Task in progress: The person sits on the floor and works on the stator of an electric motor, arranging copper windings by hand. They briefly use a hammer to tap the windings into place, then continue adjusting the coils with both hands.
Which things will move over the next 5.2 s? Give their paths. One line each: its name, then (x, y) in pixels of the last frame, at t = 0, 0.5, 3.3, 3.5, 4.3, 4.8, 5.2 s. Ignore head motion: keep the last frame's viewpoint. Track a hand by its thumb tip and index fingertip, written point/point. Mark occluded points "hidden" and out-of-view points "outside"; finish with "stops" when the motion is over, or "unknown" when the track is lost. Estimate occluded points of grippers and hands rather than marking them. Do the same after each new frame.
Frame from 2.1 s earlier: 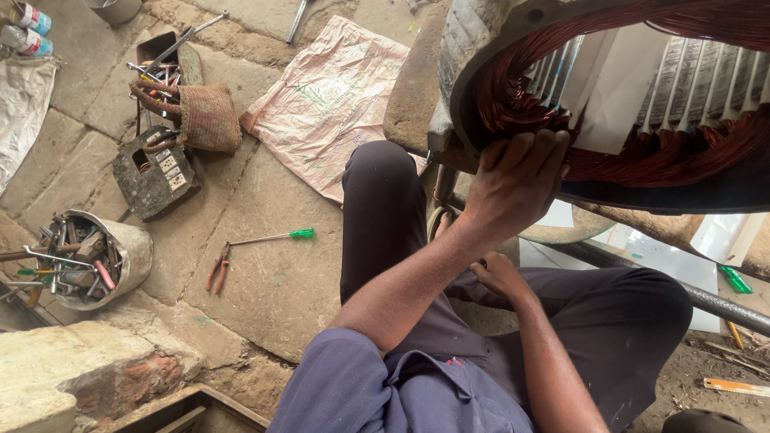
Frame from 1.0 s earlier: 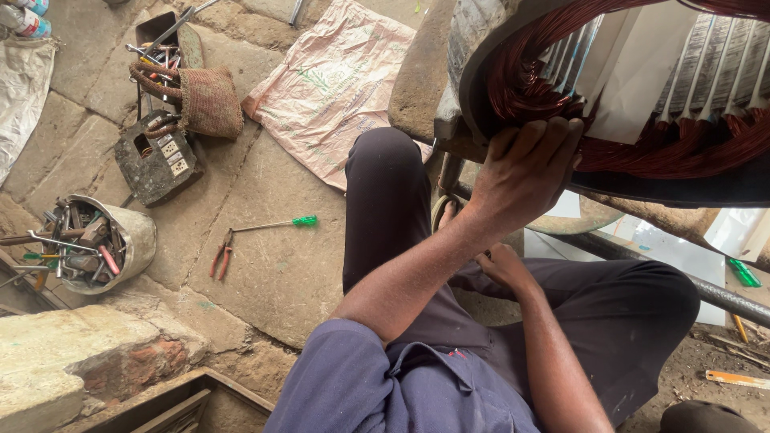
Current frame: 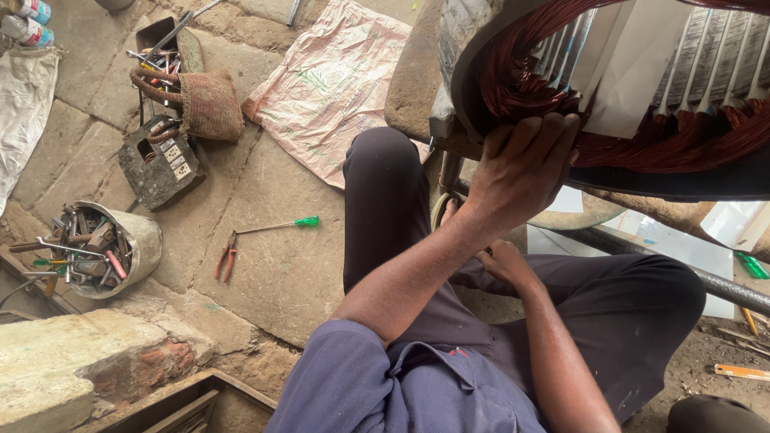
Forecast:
white insulation paper strip: (735, 224) (735, 224) hidden outside (699, 365) hidden hidden

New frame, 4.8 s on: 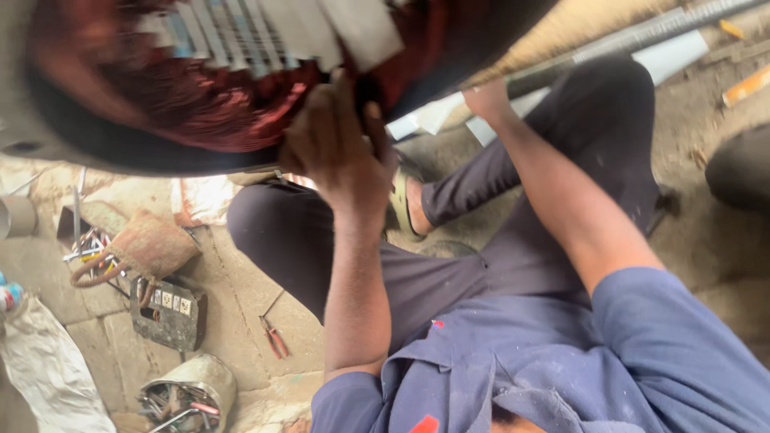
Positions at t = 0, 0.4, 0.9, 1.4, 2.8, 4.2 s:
left hand: (368, 100)/(338, 68) (352, 88)/(326, 55) (354, 103)/(320, 73) (352, 99)/(319, 69) (367, 108)/(335, 75) unknown
right hand: (453, 72)/(455, 63) (441, 102)/(442, 89) (429, 198)/(428, 186) (425, 195)/(430, 191) (420, 201)/(415, 187) (375, 271)/(375, 261)

